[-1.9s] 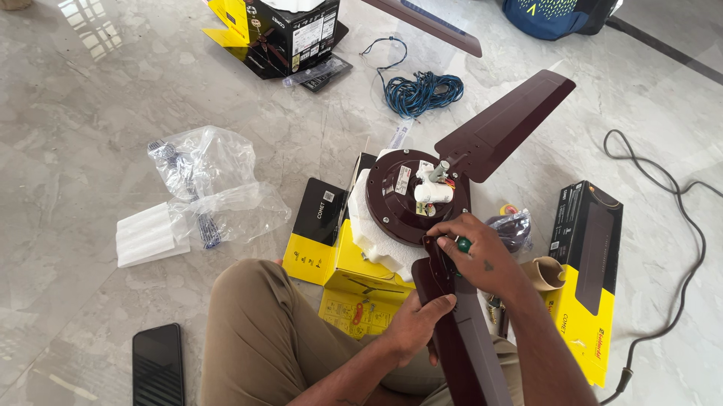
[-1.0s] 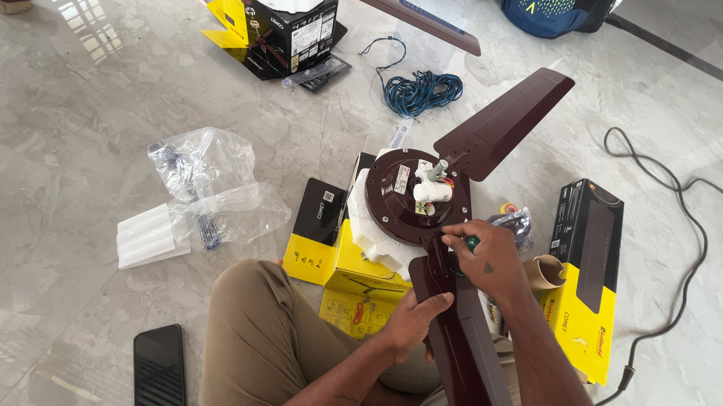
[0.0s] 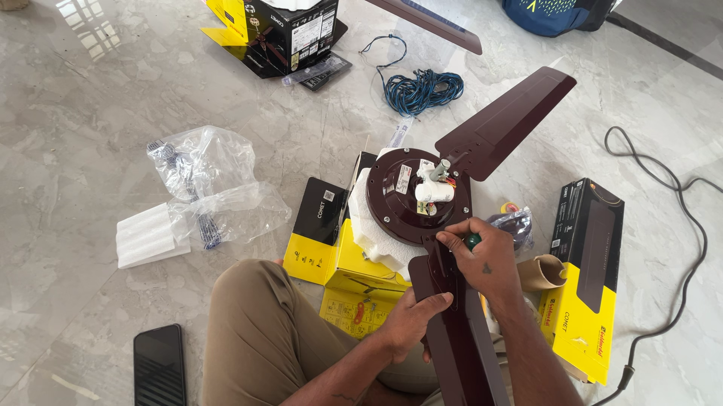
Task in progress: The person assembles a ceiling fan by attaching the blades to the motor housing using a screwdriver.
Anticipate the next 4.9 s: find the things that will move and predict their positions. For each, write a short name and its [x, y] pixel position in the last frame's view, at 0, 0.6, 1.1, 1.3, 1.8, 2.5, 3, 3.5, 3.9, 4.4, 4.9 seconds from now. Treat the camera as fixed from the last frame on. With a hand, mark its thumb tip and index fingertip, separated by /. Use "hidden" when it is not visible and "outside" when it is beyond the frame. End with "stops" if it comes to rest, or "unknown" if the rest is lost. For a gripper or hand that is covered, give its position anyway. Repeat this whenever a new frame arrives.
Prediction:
screwdriver with green handle and yellow shaft: [473, 240] [468, 244] [471, 242] [471, 237] [473, 240] [478, 243] [470, 238] [497, 231] [579, 209] [558, 208] [564, 226]
right hand: [439, 235]/[447, 233] [445, 237]/[448, 230] [439, 236]/[444, 225] [438, 235]/[447, 231] [436, 245]/[445, 230] [447, 238]/[444, 226] [443, 237]/[450, 232] [461, 222]/[462, 204] [716, 154]/[667, 167] [687, 148]/[647, 162] [699, 187]/[659, 196]

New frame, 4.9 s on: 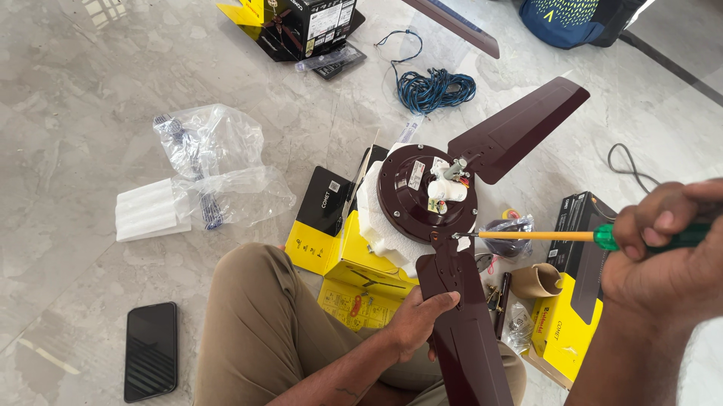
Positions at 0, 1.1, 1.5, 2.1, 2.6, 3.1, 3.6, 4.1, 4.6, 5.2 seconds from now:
screwdriver with green handle and yellow shaft: [582, 237] [583, 184] [589, 182] [585, 175] [579, 183] [582, 182] [579, 185] [582, 179] [572, 180] [583, 178]
right hand: outside/[682, 214] [624, 142]/[664, 117] [616, 139]/[685, 75] [619, 135]/[673, 93] [591, 130]/[662, 103] [602, 151]/[653, 113] [618, 159]/[645, 119] [623, 141]/[657, 106] [619, 137]/[673, 104] [631, 146]/[697, 114]

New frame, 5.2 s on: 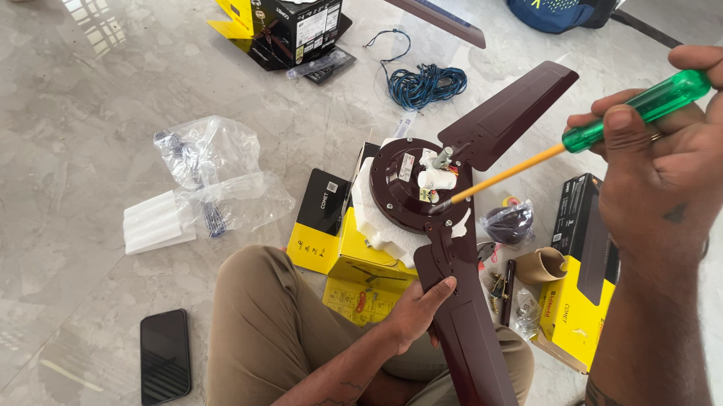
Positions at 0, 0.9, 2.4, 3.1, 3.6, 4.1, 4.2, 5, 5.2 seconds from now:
screwdriver with green handle and yellow shaft: [563, 148] [460, 229] [468, 199] [495, 239] [507, 240] [501, 239] [476, 227] [460, 218] [486, 242]
maroon fan blade: [465, 327] [470, 348] [463, 320] stops
left hand: [452, 277]/[460, 288] [451, 288]/[460, 297] [449, 274]/[459, 298] [451, 274]/[453, 296] [450, 273]/[457, 299] [450, 272]/[449, 296] [449, 272]/[448, 294] [445, 271]/[445, 294] [448, 271]/[442, 294]
right hand: [604, 111]/[666, 75] [365, 241]/[370, 244] [434, 219]/[447, 216] [437, 221]/[437, 209] [433, 225]/[431, 215] [435, 225]/[434, 217] [430, 230]/[432, 220] [438, 229]/[437, 223] [433, 236]/[425, 224]

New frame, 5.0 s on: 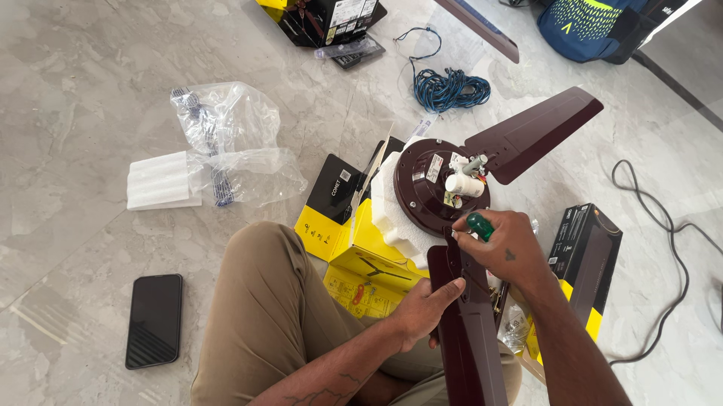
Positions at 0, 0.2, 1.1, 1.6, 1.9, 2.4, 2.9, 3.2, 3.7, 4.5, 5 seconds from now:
screwdriver with green handle and yellow shaft: [483, 229] [509, 256] [481, 240] [539, 296] [524, 309] [523, 306] [509, 345] [322, 264] [284, 220] [226, 156] [489, 230]
maroon fan blade: [467, 329] [469, 331] [469, 333] [510, 343] [528, 335] [527, 337] [514, 334] [500, 343] [479, 289] [469, 293] [470, 356]
left hand: [460, 279]/[453, 301] [462, 280]/[449, 302] [464, 285]/[467, 309] [494, 300]/[498, 302] [492, 319]/[490, 304] [496, 309]/[494, 290] [481, 309]/[489, 308] [480, 302]/[483, 314] [445, 287]/[448, 302] [428, 279]/[434, 293] [464, 311]/[464, 323]
right hand: [460, 237]/[458, 231] [455, 243]/[447, 230] [450, 248]/[455, 235] [449, 258]/[456, 248] [447, 272]/[446, 274] [447, 267]/[452, 266] [413, 309]/[411, 289] [337, 294]/[337, 280] [270, 240]/[286, 238] [218, 175]/[222, 170] [466, 247]/[466, 236]

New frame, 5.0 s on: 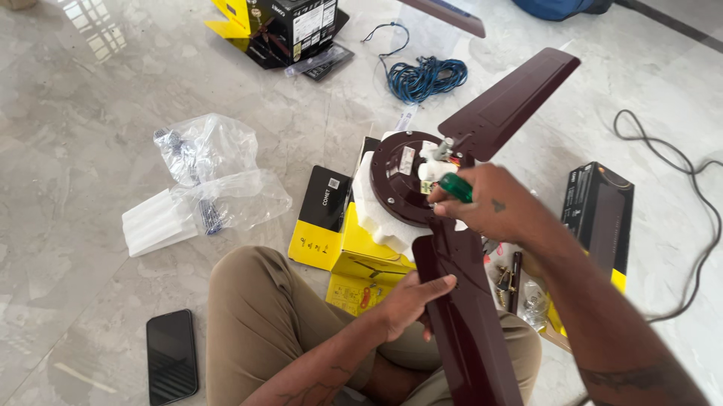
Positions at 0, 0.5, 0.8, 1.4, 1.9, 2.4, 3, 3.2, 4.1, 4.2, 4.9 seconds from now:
screwdriver with green handle and yellow shaft: [456, 188] [490, 219] [505, 227] [452, 197] [444, 193] [459, 184] [534, 137] [534, 137] [532, 142] [531, 140] [522, 145]
maroon fan blade: [467, 320] [476, 316] [475, 314] [474, 313] [476, 314] [473, 308] [473, 304] stops
left hand: [450, 276]/[458, 289] [459, 269]/[453, 281] [458, 265]/[457, 280] [457, 265]/[458, 283] [457, 265]/[457, 281] [455, 262]/[457, 278] [459, 261]/[470, 276] stops
right hand: [436, 212]/[437, 200] [439, 214]/[441, 206] [431, 210]/[440, 204] [425, 209]/[433, 203] [423, 207]/[450, 208] [427, 204]/[450, 203] outside/[603, 108] outside/[602, 107] [722, 44]/[595, 113] outside/[596, 114] [692, 15]/[591, 112]

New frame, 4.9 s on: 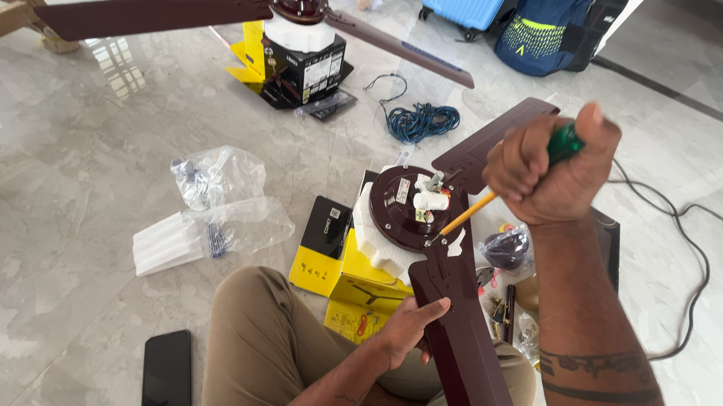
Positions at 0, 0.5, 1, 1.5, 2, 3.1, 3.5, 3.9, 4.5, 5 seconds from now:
screwdriver with green handle and yellow shaft: [495, 193] [510, 172] [521, 168] [507, 173] [519, 174] [502, 160] [496, 162] [495, 161] [493, 158] [505, 169]
maroon fan blade: [459, 338] [464, 352] [470, 356] [472, 336] [463, 329] [452, 310] stops
small silver screw: [428, 244] [430, 243] [430, 243] [430, 243] [436, 270] [428, 258] stops
left hand: [447, 298]/[453, 313] [447, 303]/[452, 315] [452, 303]/[458, 320] [456, 299]/[458, 307] [456, 327]/[454, 311] [445, 314]/[447, 307] [444, 315]/[446, 308] [444, 311]/[445, 304] [443, 311]/[439, 301] [444, 311]/[446, 299]
right hand: [610, 104]/[547, 170] [602, 78]/[562, 137] [543, 103]/[566, 76] [507, 114]/[527, 98] [548, 130]/[532, 109] [518, 138]/[520, 125] [516, 152]/[511, 135] [517, 150]/[514, 132] [507, 147]/[513, 112] [512, 152]/[526, 136]

